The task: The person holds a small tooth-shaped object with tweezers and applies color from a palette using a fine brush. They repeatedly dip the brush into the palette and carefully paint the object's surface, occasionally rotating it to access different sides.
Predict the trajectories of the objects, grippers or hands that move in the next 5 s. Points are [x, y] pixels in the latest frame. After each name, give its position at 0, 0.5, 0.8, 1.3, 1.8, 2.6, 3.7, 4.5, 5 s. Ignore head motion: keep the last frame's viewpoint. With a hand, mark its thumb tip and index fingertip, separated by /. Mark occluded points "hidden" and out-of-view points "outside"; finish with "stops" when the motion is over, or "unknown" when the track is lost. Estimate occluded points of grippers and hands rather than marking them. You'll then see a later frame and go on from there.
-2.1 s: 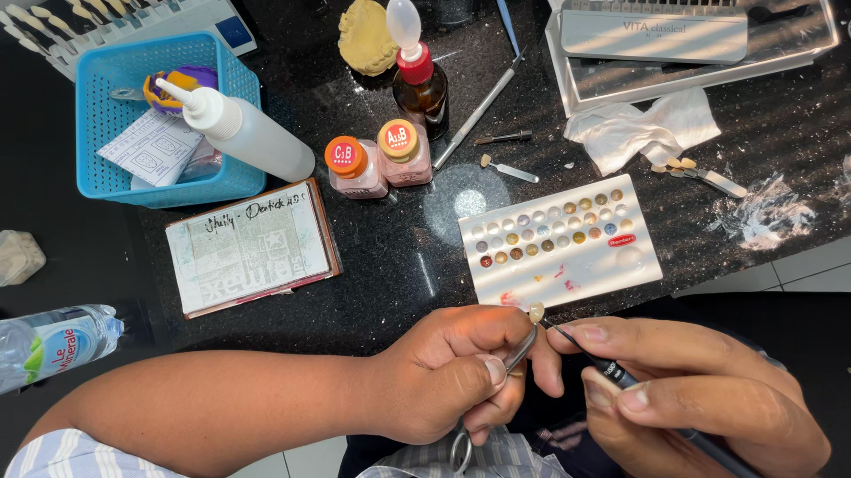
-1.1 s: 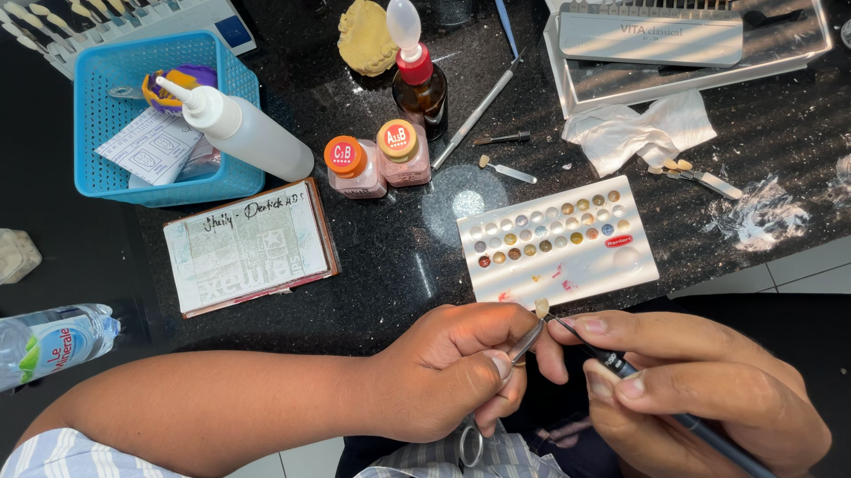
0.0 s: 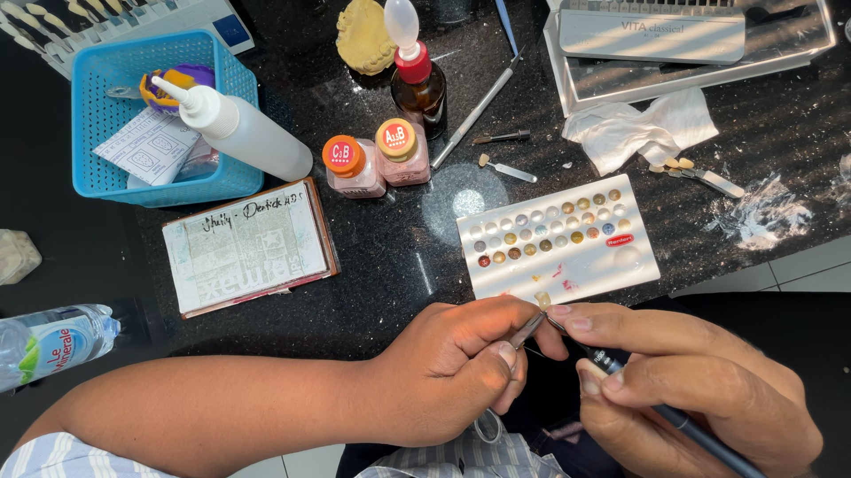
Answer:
small ceramic tooth crown: [543, 299] [542, 298] [545, 305] [547, 309] [546, 309] [549, 310] [554, 315] stops
fine brush with dark blue handle: [665, 409] [670, 404] [688, 397] [683, 403] [685, 404] [695, 405] [701, 407] [693, 406] [695, 411]
left hand: [510, 343]/[550, 353] [507, 345]/[546, 350] [503, 356]/[552, 370] [506, 356]/[553, 373] [505, 359]/[550, 382] [504, 359]/[550, 381] [506, 361]/[555, 381] [507, 358]/[555, 372] [509, 359]/[555, 367]
right hand: [584, 378]/[617, 368] [596, 367]/[634, 363] [607, 365]/[639, 353] [605, 370]/[639, 362] [603, 370]/[638, 360] [611, 377]/[642, 364] [621, 376]/[655, 364] [607, 379]/[635, 368] [613, 388]/[636, 373]

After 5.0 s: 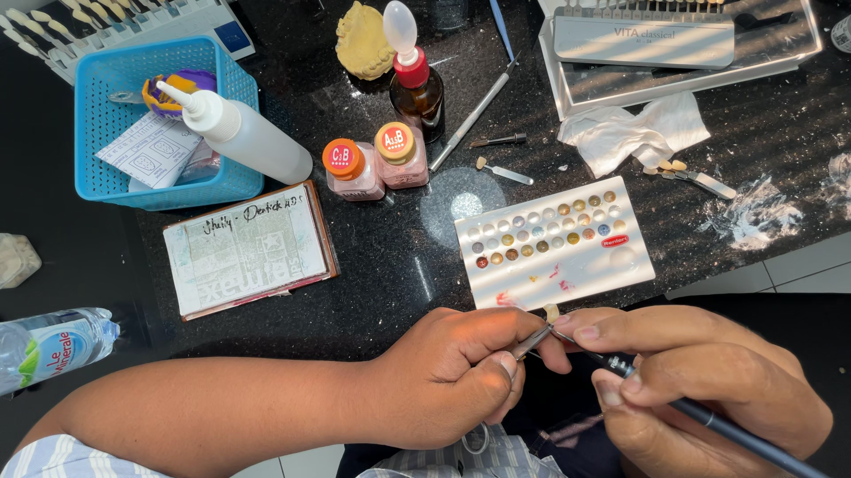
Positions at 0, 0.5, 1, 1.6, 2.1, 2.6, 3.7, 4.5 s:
small ceramic tooth crown: [552, 313] [552, 317] [552, 316] [551, 313] [535, 295] [531, 288] [543, 303] [544, 303]
metal locking tweezers with ring handles: [521, 349] [523, 351] [523, 350] [522, 348] [515, 341] [516, 330] [523, 339] [525, 339]
fine brush with dark blue handle: [687, 405] [699, 395] [692, 402] [686, 399] [711, 400] [656, 407] [665, 406] [692, 403]
left hand: [506, 357]/[552, 365] [507, 359]/[553, 368] [506, 361]/[555, 364] [507, 359]/[556, 362] [507, 349]/[533, 373] [501, 334]/[537, 381] [515, 345]/[545, 387] [516, 351]/[557, 377]
right hand: [608, 384]/[629, 369] [614, 364]/[646, 358] [612, 373]/[640, 363] [604, 367]/[630, 361] [621, 363]/[645, 351] [579, 359]/[622, 353] [588, 366]/[624, 356] [602, 366]/[642, 357]

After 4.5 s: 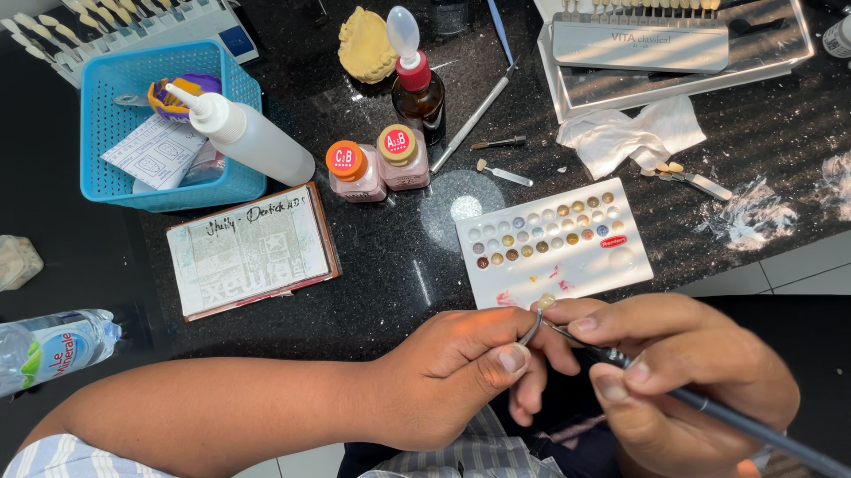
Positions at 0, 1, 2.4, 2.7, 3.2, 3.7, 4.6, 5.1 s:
small ceramic tooth crown: [545, 301] [544, 304] [548, 312] [549, 313] [550, 311] [551, 316] stops
fine brush with dark blue handle: [691, 398] [670, 402] [662, 414] [661, 412] [662, 411] [675, 409] [666, 416] [660, 416]
left hand: [518, 348]/[558, 375] [514, 348]/[559, 373] [522, 364]/[560, 352] [522, 362]/[556, 343] [523, 363]/[556, 338] [525, 360]/[559, 347] [522, 369]/[557, 333] [527, 361]/[548, 331]
right hand: [603, 363]/[642, 354] [586, 361]/[623, 359] [609, 385]/[646, 379] [591, 377]/[635, 374] [591, 374]/[625, 369] [607, 375]/[645, 365] [603, 382]/[643, 377] [594, 382]/[630, 378]

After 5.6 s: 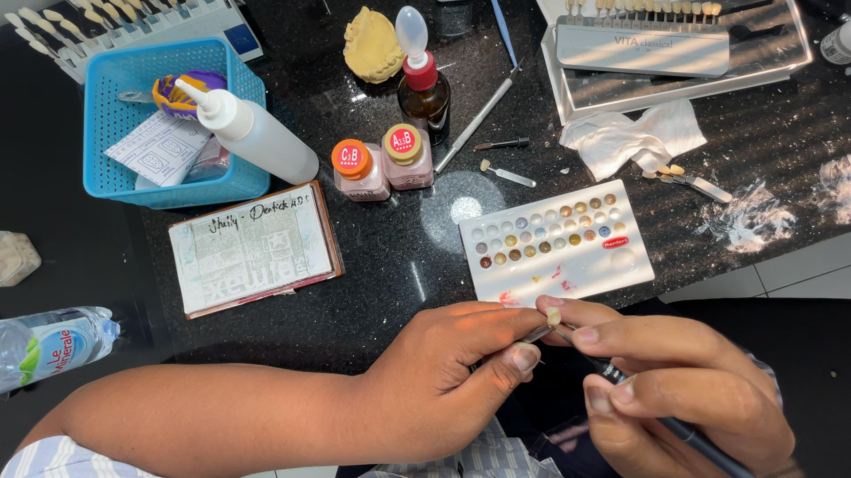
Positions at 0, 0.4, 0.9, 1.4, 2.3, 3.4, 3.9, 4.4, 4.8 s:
small ceramic tooth crown: [553, 316] [553, 318] [557, 310] [556, 309] [559, 312] [567, 329] [567, 322] [540, 293] hidden
metal locking tweezers with ring handles: [532, 337] [533, 339] [534, 349] [535, 346] [535, 346] [535, 351] [538, 347] [516, 331] [497, 294]
fine brush with dark blue handle: [661, 417] [673, 416] [688, 415] [680, 412] [712, 404] [714, 420] [710, 417] [831, 409] outside
left hand: [532, 357]/[559, 328] [532, 358]/[562, 340] [522, 364]/[579, 366] [527, 354]/[569, 366] [532, 361]/[572, 369] [521, 358]/[556, 396] [534, 352]/[567, 383] [518, 342]/[548, 355] [497, 311]/[537, 297]
right hand: [594, 388]/[625, 380] [603, 381]/[638, 379] [624, 379]/[667, 369] [608, 380]/[643, 370] [634, 366]/[677, 344] [636, 382]/[680, 363] [638, 378]/[677, 361] [699, 354]/[741, 331] [806, 433]/[812, 420]

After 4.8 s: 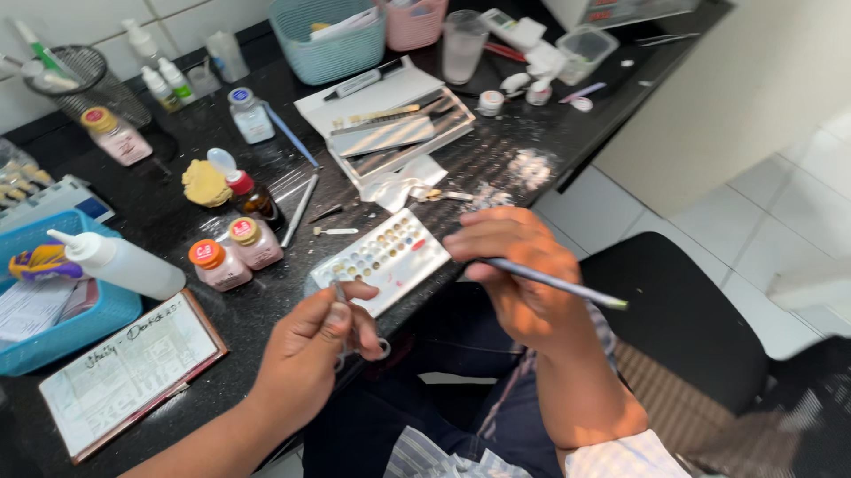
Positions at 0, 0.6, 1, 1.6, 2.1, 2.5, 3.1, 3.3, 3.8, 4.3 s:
small ceramic tooth crown: hidden hidden hidden [341, 262] [350, 268] [361, 279] [366, 276] [365, 274] [364, 276] [353, 265]
metal locking tweezers with ring handles: [342, 303] [329, 315] [364, 331] [335, 288] [341, 296] [343, 301] [346, 294] [344, 292] [345, 293] [336, 290]
fine brush with dark blue handle: [545, 279] [537, 399] [439, 326] [380, 272] [398, 279] [396, 287] [393, 281] [395, 274] [402, 278] [449, 286]
left hand: [343, 311]/[373, 297] [332, 305]/[364, 280] [361, 309]/[386, 321] [327, 300]/[359, 312] [332, 304]/[357, 321] [337, 312]/[351, 300] [328, 322]/[337, 281] [329, 320]/[335, 280] [326, 325]/[337, 284] [329, 303]/[343, 286]
right hand: [465, 266]/[467, 260] [508, 404]/[505, 392] [463, 338]/[459, 326] [376, 263]/[386, 255] [387, 263]/[395, 255] [390, 262]/[394, 258] [387, 260]/[400, 257] [389, 255]/[396, 249] [404, 260]/[410, 256] [432, 242]/[436, 240]

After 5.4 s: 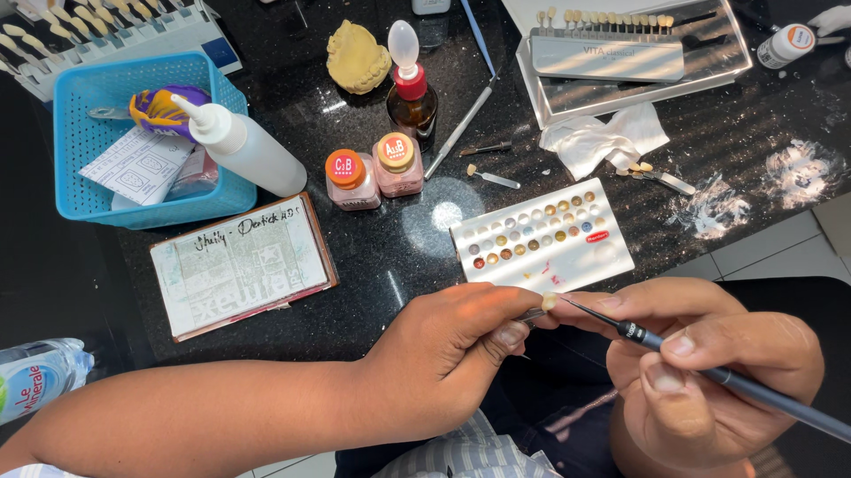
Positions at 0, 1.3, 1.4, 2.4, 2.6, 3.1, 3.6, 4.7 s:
small ceramic tooth crown: [549, 301] [557, 309] [557, 310] [564, 316] [565, 315] [557, 310] [551, 302] [547, 316]
metal locking tweezers with ring handles: [525, 317] [532, 322] [533, 322] [538, 325] [538, 324] [533, 325] [523, 341] [514, 348]
fine brush with dark blue handle: [711, 372] [717, 369] [719, 370] [723, 374] [723, 376] [730, 362] [711, 402] [686, 414]
left hand: [518, 332]/[545, 308] [520, 342]/[547, 319] [521, 342]/[548, 317] [523, 346]/[554, 321] [524, 345]/[555, 317] [523, 340]/[549, 319] [512, 344]/[538, 386] [498, 337]/[514, 398]
right hand: [665, 345]/[684, 317] [672, 350]/[680, 331] [670, 347]/[680, 328] [673, 363]/[680, 350] [668, 364]/[671, 350] [684, 351]/[687, 333] [614, 360]/[659, 342] [600, 371]/[644, 367]

